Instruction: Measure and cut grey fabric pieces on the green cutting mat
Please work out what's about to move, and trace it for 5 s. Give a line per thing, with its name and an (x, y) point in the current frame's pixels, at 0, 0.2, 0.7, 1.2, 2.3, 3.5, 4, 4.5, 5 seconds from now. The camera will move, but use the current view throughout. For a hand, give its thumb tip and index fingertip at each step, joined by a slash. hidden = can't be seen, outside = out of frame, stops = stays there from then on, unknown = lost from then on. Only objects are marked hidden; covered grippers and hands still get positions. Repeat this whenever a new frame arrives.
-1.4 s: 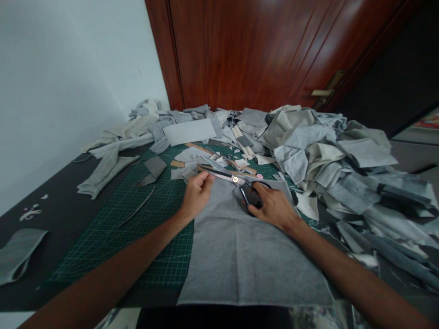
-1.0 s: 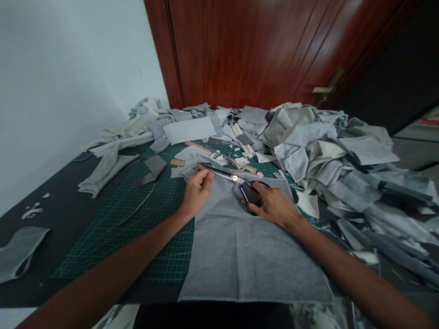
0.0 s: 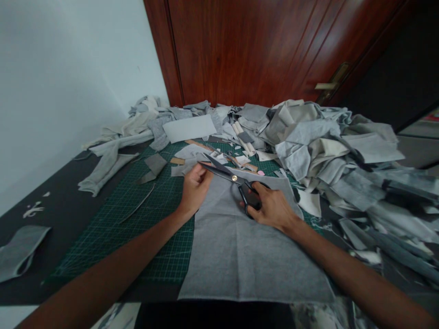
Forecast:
large black-handled tailor scissors: (235, 178) (235, 178) (234, 178) (234, 177) (244, 170) (238, 175) stops
right hand: (245, 203)/(249, 194) (245, 202)/(250, 194) (245, 202)/(250, 194) (246, 202)/(249, 194) (250, 197)/(256, 185) (248, 200)/(252, 187) stops

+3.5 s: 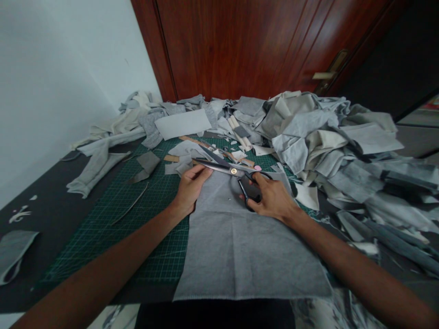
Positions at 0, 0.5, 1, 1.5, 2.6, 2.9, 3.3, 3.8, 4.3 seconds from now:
left hand: (216, 169)/(215, 168) (214, 167)/(214, 167) (214, 168)/(213, 170) (214, 167)/(212, 172) (213, 168)/(210, 173) (212, 168)/(209, 176) (213, 168)/(213, 170) (213, 167)/(212, 171) (212, 167)/(211, 173)

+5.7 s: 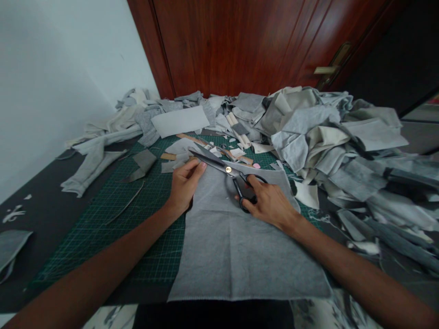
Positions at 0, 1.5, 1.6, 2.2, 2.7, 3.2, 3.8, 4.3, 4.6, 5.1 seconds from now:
large black-handled tailor scissors: (228, 169) (241, 158) (238, 161) (232, 168) (231, 169) (231, 169) (231, 171) (231, 172) (229, 173) (228, 175)
large grey fabric piece: (238, 227) (239, 228) (237, 225) (228, 211) (227, 211) (227, 210) (225, 211) stops
left hand: (208, 164)/(204, 176) (210, 167)/(199, 172) (207, 166)/(195, 173) (195, 157)/(187, 160) stops
right hand: (241, 197)/(245, 187) (244, 187)/(250, 179) (244, 189)/(249, 181) (245, 194)/(248, 184) (245, 193)/(248, 184) (244, 194)/(248, 185) (244, 195)/(248, 187) (245, 199)/(249, 191) (246, 201)/(248, 193) (249, 201)/(246, 195)

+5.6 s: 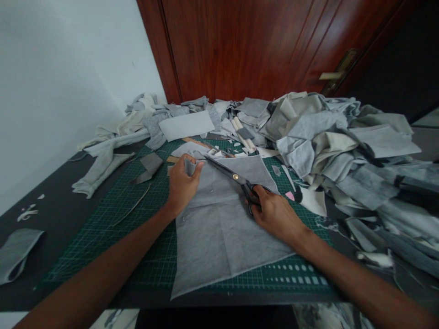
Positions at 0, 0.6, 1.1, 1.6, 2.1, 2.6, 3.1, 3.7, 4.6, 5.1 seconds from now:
left hand: (202, 162)/(195, 167) (211, 166)/(207, 165) (204, 163)/(203, 166) (202, 161)/(200, 162) stops
right hand: (256, 204)/(252, 199) (252, 201)/(254, 193) (254, 199)/(255, 189) (254, 200)/(254, 191) (254, 200)/(254, 192) (254, 201)/(254, 193) (253, 202)/(255, 193) (254, 203)/(255, 194) stops

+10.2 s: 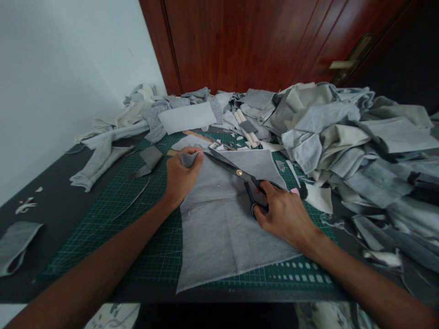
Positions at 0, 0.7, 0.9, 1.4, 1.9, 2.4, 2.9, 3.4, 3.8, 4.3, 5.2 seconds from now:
large black-handled tailor scissors: (239, 173) (239, 172) (238, 171) (237, 172) (240, 171) (236, 174) (236, 174) (236, 173) (235, 173) (244, 165) (236, 171)
left hand: (201, 154)/(202, 154) (203, 155)/(203, 156) (203, 155)/(203, 158) (204, 156)/(203, 159) (204, 155)/(204, 156) (204, 157)/(207, 159) (205, 158)/(207, 161) (205, 157)/(207, 161) (206, 157)/(207, 159) (205, 155)/(206, 156) (212, 160)/(212, 161)

